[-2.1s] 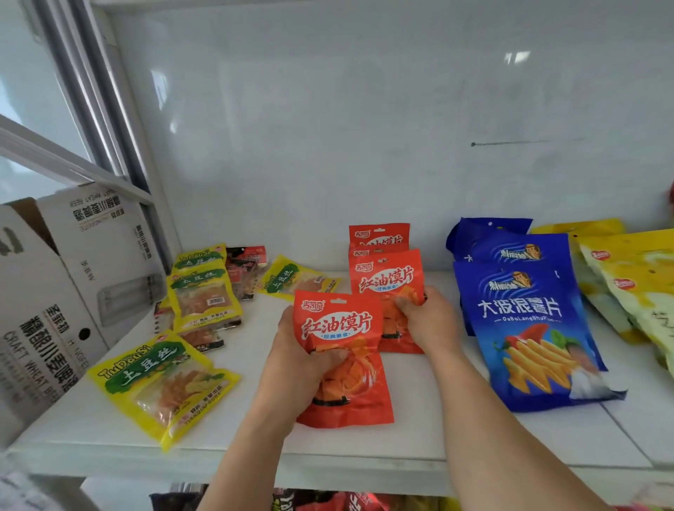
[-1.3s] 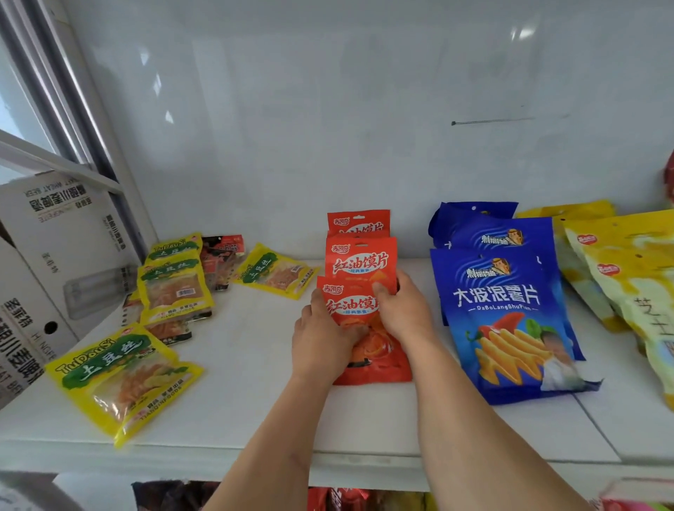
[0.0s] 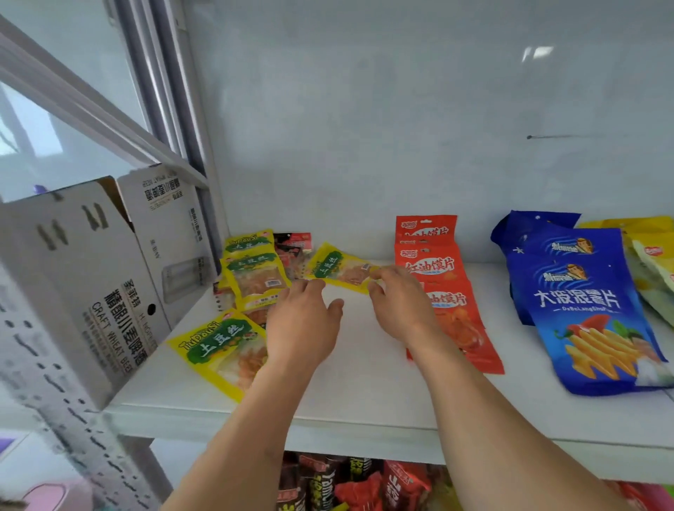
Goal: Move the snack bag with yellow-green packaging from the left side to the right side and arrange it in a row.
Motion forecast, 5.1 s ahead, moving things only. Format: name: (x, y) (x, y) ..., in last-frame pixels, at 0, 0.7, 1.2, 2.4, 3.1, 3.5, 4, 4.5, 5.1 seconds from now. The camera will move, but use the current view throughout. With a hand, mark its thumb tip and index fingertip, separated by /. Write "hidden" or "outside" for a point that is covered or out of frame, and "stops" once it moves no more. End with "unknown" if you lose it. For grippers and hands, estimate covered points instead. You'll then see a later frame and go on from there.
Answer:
yellow-green snack bag: (226, 353) (252, 362) (238, 319) (267, 303) (266, 288) (263, 288) (259, 289) stops
yellow-green snack bag: (258, 277) (254, 278) (280, 264) (280, 265) (328, 291) (329, 291) (332, 288) (329, 291) (335, 297)
yellow-green snack bag: (343, 269) (343, 269) (343, 269) (343, 269) (343, 269) (343, 269) (328, 258) (318, 256) (337, 261)
left hand: (337, 294)/(320, 276) (243, 321)/(183, 305) (214, 260)/(213, 239) (244, 253)/(251, 256) (254, 270)/(265, 263) (252, 269)/(262, 266) (250, 268)/(261, 268) (252, 267)/(263, 263) (250, 266)/(264, 263)
right hand: (373, 282)/(373, 274) (256, 280)/(284, 258) (276, 271)/(294, 261) (289, 266)/(296, 266) (330, 254)/(344, 253) (316, 276)/(345, 272) (321, 277)/(360, 268) (338, 270)/(338, 277) (345, 279)/(349, 283)

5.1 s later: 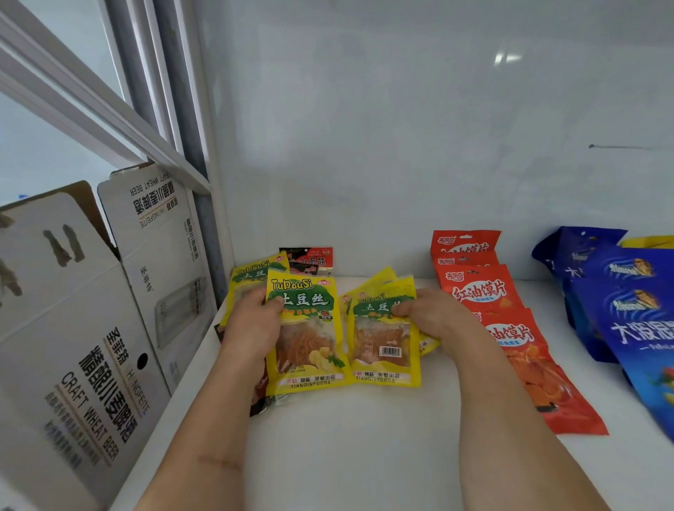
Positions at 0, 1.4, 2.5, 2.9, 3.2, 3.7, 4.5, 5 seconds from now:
yellow-green snack bag: (305, 332) (325, 320) (387, 333) (380, 309) stops
yellow-green snack bag: (383, 332) (382, 306) (387, 281) stops
yellow-green snack bag: (377, 284) (379, 253) (375, 259) stops
yellow-green snack bag: (255, 276) (255, 276) (255, 276) (255, 276) (257, 289) (267, 283) (400, 344) (408, 392)
transparent snack bag with red-black header: (260, 392) (260, 392) (260, 392) (260, 392) (280, 358) (278, 363) (280, 368) (290, 382)
left hand: (278, 296)/(294, 291) (298, 285)/(314, 282) (363, 296)/(346, 281) (300, 280)/(297, 279) (262, 311)/(222, 317) (270, 323)/(232, 315) (308, 358)/(289, 352) (354, 382)/(336, 365)
right hand: (391, 308)/(393, 311) (387, 280)/(384, 280) (396, 290)/(397, 286) (346, 255)/(355, 247) (273, 263)/(295, 281) (277, 282)/(291, 270) (410, 311)/(407, 306) (414, 355)/(428, 340)

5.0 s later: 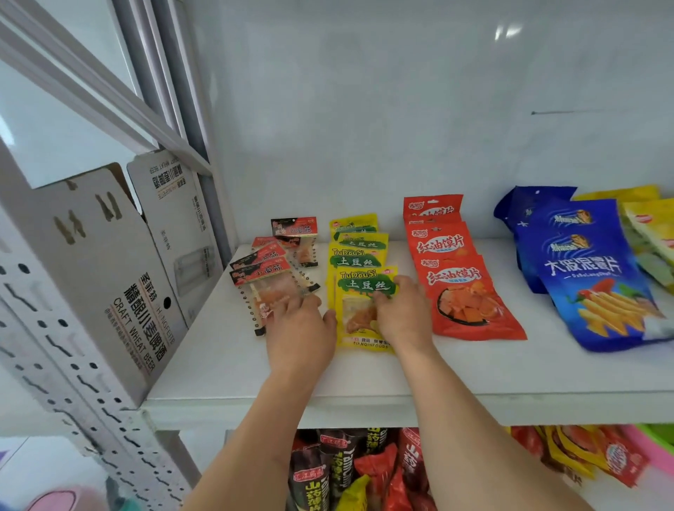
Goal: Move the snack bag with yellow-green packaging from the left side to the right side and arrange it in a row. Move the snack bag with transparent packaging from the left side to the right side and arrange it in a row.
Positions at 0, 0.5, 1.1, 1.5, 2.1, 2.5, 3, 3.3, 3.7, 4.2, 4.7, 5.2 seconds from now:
yellow-green snack bag: (364, 309) (340, 304) (331, 264) stops
transparent snack bag with red-black header: (272, 295) (251, 287) (264, 287) (265, 297) (264, 300) (265, 302) (266, 303) (264, 310) (268, 299) (273, 296) (276, 298) (280, 298)
transparent snack bag with red-black header: (263, 259) (263, 259) (272, 245) (266, 252) (277, 251) (276, 251) (274, 253) (273, 257) (275, 256) (276, 252) (273, 257) (274, 261)
left hand: (327, 308)/(315, 300) (296, 299)/(288, 297) (267, 258)/(239, 265) (264, 262)/(245, 263) (261, 243)/(262, 244) (262, 241)/(262, 243) (254, 246)/(242, 251) (252, 264)/(242, 261) (247, 261)/(250, 256) (250, 256)/(251, 252) (273, 270)/(256, 262) (273, 275)/(256, 264)
right hand: (377, 291)/(391, 282) (358, 259)/(370, 252) (285, 222)/(311, 229) (277, 225)/(296, 243) (287, 235)/(297, 248) (289, 226)/(302, 240) (294, 235)/(304, 243) (294, 240)/(305, 246) (293, 239)/(304, 250) (294, 232)/(308, 241) (269, 232)/(290, 237) (280, 245)/(298, 246)

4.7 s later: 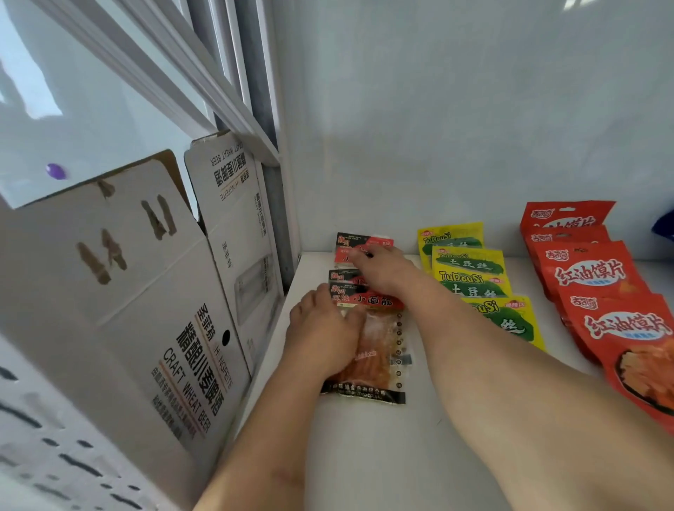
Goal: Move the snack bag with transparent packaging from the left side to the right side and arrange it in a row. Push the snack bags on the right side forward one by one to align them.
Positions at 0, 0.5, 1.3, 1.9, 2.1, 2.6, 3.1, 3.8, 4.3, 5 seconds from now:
red snack bag: (637, 356) (637, 356) (637, 356) (637, 356) (637, 356) (637, 356) (637, 356) (637, 356) (631, 371) (614, 367)
red snack bag: (592, 273) (592, 273) (592, 273) (592, 273) (592, 273) (592, 273) (592, 273) (592, 273) (595, 276) (579, 279)
yellow-green snack bag: (472, 287) (472, 287) (463, 289) (458, 286) (458, 284) (443, 284) (439, 284) (465, 285) stops
yellow-green snack bag: (469, 260) (469, 260) (466, 263) (454, 259) (454, 258) (440, 252) (440, 263) (452, 260) stops
yellow-green snack bag: (508, 323) (508, 323) (531, 384) (517, 369) (513, 369) (540, 366) (507, 358) (496, 364) (478, 358) (478, 358)
transparent snack bag with red-black header: (366, 343) (369, 341) (351, 334) stops
left hand: (358, 300)/(330, 285) (356, 306)/(330, 286) (481, 324)/(441, 299) (478, 277)/(435, 267) (477, 281)/(446, 271) (556, 346)/(461, 295) (500, 341)/(461, 306) (502, 336)/(455, 301) (634, 320)/(595, 303) (615, 277)/(584, 272)
right hand: (346, 244)/(364, 248) (355, 260)/(372, 259) (488, 280)/(486, 273) (490, 237)/(483, 246) (479, 239)/(471, 246) (445, 256)/(456, 251) (449, 265)/(450, 261) (608, 262)/(590, 256) outside/(637, 293) (641, 251)/(609, 268)

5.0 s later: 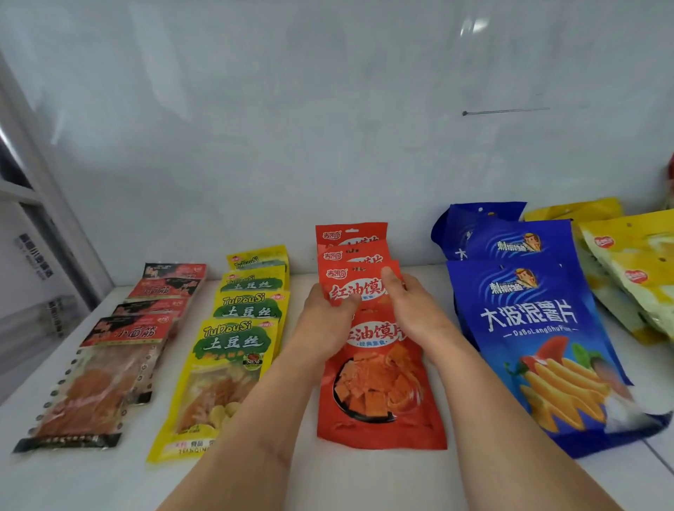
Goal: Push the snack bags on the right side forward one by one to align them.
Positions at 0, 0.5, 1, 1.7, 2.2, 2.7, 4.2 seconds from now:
red snack bag: (377, 369) (387, 372) (385, 372) (379, 366) (359, 368) stops
red snack bag: (354, 253) (348, 257) (348, 265) (348, 259) stops
red snack bag: (352, 234) (353, 237) (354, 250) (351, 245) stops
blue potato chip bag: (548, 350) (548, 350) (548, 350) (548, 350) (548, 350) (524, 352) (539, 343)
blue potato chip bag: (518, 242) (518, 242) (518, 242) (518, 242) (518, 242) (500, 243) (468, 251)
left hand: (360, 288)/(347, 285) (388, 354)/(362, 311) (379, 356)/(357, 326) (376, 348)/(352, 328) (483, 328)/(428, 292) (516, 300)/(494, 298) (591, 345)/(524, 297)
right hand: (382, 262)/(379, 277) (346, 264)/(358, 249) (344, 275)/(357, 264) (367, 276)/(369, 272) (562, 274)/(560, 255) (562, 272)/(558, 287) (455, 248)/(453, 234)

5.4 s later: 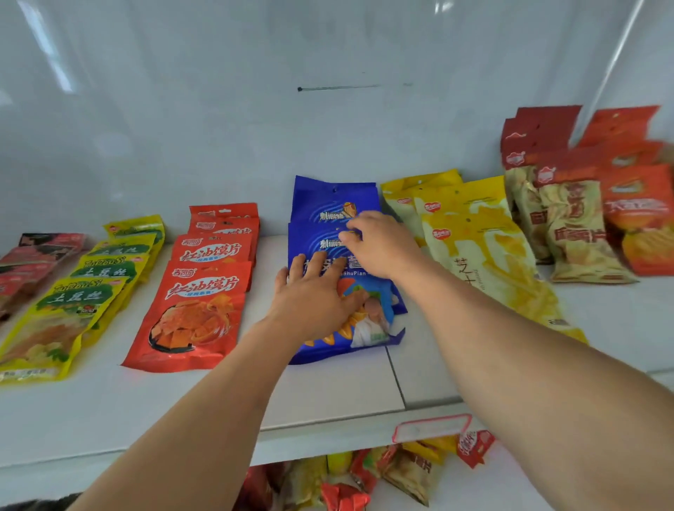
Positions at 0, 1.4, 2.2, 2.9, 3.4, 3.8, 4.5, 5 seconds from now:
blue potato chip bag: (337, 214) (350, 208) stops
blue potato chip bag: (335, 191) (351, 186) stops
yellow cheese crisp bag: (495, 274) (489, 298) (491, 307) (500, 300) (487, 276) (497, 269) (498, 270) (491, 272)
yellow cheese crisp bag: (461, 197) (463, 202) (455, 210) (468, 204) (463, 193) (459, 195) (436, 202) (443, 206)
yellow cheese crisp bag: (419, 185) (419, 185) (446, 180) (454, 179) (454, 179) (454, 179) (435, 184) (437, 188)
left hand: (365, 286)/(343, 254) (450, 208)/(407, 226) (438, 179)/(419, 208) (467, 245)/(437, 240) (443, 210)/(430, 219) (518, 239)/(476, 213) (526, 271)/(481, 238) (515, 272)/(478, 243)
right hand: (342, 228)/(348, 222) (510, 203)/(507, 208) (504, 186)/(489, 201) (542, 198)/(490, 217) (496, 216)/(493, 210) (486, 227)/(488, 218) (443, 206)/(446, 197) (447, 203)/(444, 201)

